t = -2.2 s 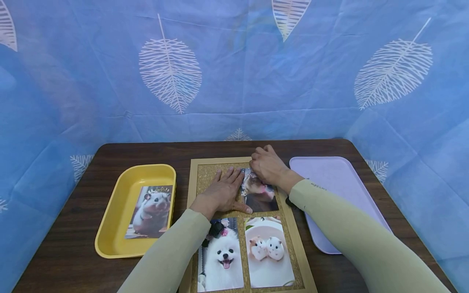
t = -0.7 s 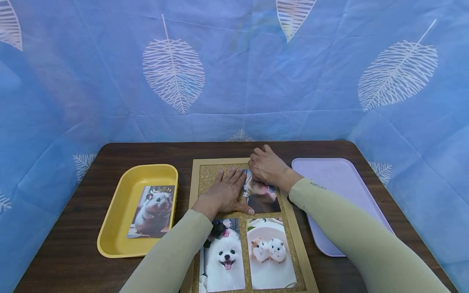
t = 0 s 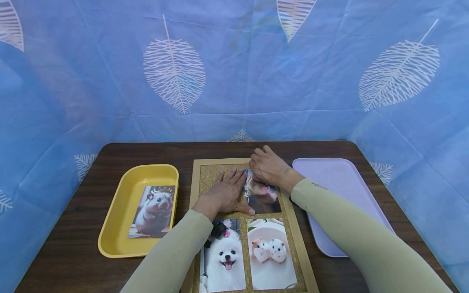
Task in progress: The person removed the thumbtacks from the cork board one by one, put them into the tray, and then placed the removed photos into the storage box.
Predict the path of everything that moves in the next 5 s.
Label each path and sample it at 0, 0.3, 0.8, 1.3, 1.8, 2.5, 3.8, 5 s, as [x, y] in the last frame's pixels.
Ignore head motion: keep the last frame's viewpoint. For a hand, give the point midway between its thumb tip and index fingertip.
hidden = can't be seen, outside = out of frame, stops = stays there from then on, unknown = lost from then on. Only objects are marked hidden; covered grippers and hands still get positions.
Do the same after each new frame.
small metal thumbtack: hidden hidden hidden hidden hidden hidden [317, 171] [321, 186]
right hand: [261, 169] [260, 167] [260, 167] [261, 170] [260, 170] [261, 167] [324, 172] [329, 187]

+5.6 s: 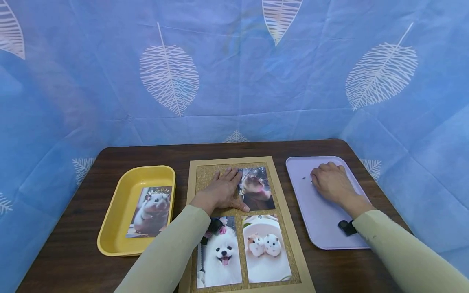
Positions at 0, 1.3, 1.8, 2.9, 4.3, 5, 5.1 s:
right hand: [319, 176] [274, 192] stops

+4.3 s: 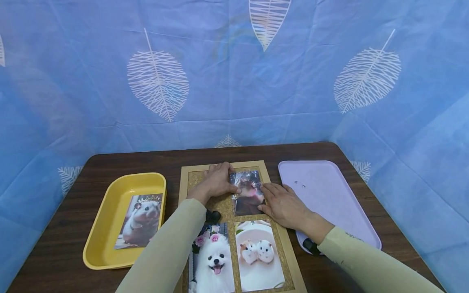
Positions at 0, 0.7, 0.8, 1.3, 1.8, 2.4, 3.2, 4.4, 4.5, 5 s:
dark glossy animal photo: [248, 193] [248, 192] [248, 192] [247, 191] [247, 191] [248, 189] [245, 187] [202, 179] [192, 179] [145, 187]
left hand: [243, 181] [242, 180] [242, 179] [242, 177] [239, 178] [240, 177] [237, 175] [192, 166] [183, 166] [136, 174]

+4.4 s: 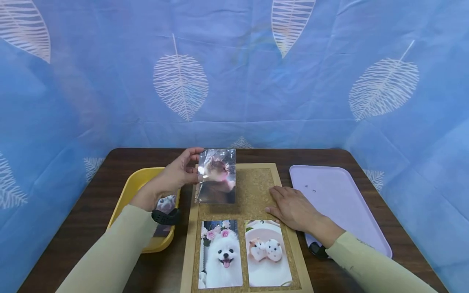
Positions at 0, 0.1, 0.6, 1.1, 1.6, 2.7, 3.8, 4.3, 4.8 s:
dark glossy animal photo: [217, 176] [208, 176] [165, 181] [146, 197] [151, 205] [156, 211] stops
left hand: [208, 163] [200, 163] [156, 168] [143, 182] [147, 191] [154, 199] [162, 184] [204, 221] [218, 240]
right hand: [274, 198] [274, 198] [273, 199] [272, 200] [273, 201] [273, 201] [273, 200] [273, 200] [263, 206]

